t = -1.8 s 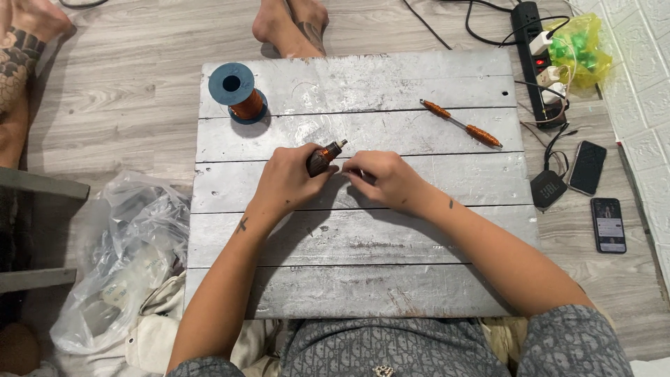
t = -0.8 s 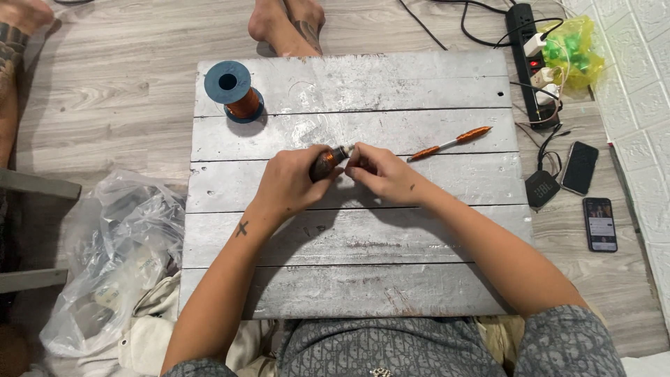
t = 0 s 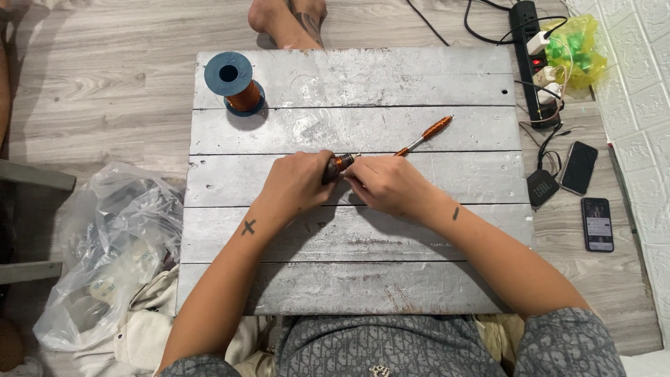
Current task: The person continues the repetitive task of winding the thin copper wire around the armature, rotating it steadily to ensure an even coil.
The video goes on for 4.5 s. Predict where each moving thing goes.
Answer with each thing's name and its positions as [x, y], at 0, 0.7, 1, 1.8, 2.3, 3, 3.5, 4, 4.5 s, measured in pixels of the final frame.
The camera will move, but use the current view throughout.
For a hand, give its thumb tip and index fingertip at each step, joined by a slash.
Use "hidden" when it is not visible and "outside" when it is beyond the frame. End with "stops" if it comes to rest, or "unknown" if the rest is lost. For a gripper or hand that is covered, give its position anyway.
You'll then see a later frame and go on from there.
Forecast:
motor armature with copper windings: [336, 165] [343, 195] [332, 172] [315, 146] [258, 112] [184, 102] [286, 112] [340, 151] [346, 159]
thin rod wrapped with copper wire: [419, 140] [419, 140] [419, 140] [382, 133] [416, 110] [461, 97] [472, 100] stops
left hand: [328, 186]/[326, 163] [340, 212]/[338, 199] [338, 189]/[330, 179] [330, 150]/[324, 152] [274, 113]/[278, 121] [197, 97]/[208, 106] [305, 113]/[301, 115] [359, 156]/[348, 151] [351, 181]/[349, 162]
right hand: [349, 176]/[351, 175] [353, 165]/[355, 163] [346, 174]/[347, 172] [365, 164]/[361, 142] [409, 108]/[404, 108] [458, 96]/[457, 93] [414, 97]/[426, 65] [361, 160]/[365, 156] [368, 162]/[370, 159]

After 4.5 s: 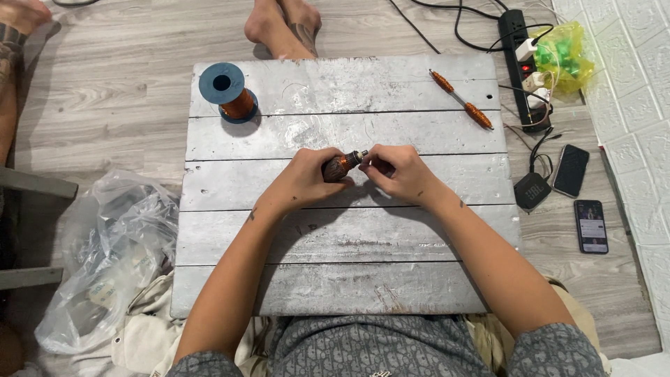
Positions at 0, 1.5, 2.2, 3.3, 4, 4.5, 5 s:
motor armature with copper windings: [341, 165] [351, 172] [350, 156] [336, 135] [331, 92] [329, 99] [348, 142]
left hand: [347, 187]/[345, 168] [357, 188]/[360, 168] [358, 171]/[352, 152] [350, 143]/[344, 131] [352, 103]/[345, 86] [346, 114]/[339, 98] [352, 161]/[353, 149]
right hand: [364, 168]/[365, 165] [371, 167]/[372, 163] [375, 165]/[368, 156] [366, 146]/[364, 142] [362, 101]/[359, 100] [360, 111]/[359, 114] [359, 121]/[355, 120]

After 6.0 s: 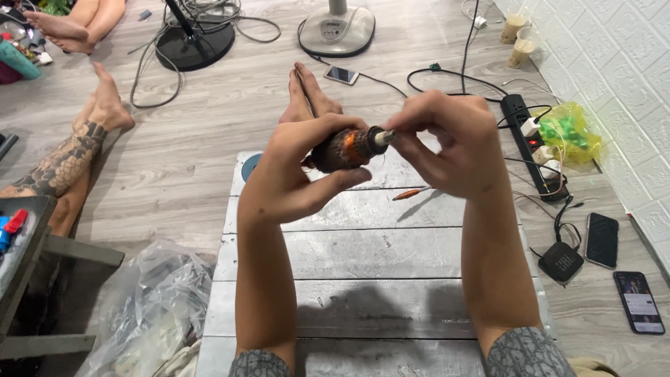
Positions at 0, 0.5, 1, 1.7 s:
motor armature with copper windings: [348, 148] [342, 179] [341, 155] [355, 156]
left hand: [372, 174]/[368, 131] [370, 211]/[359, 161] [360, 176]/[355, 135] [371, 175]/[371, 137]
right hand: [387, 132]/[391, 127] [372, 191]/[377, 186] [400, 163]/[395, 176] [404, 148]/[368, 124]

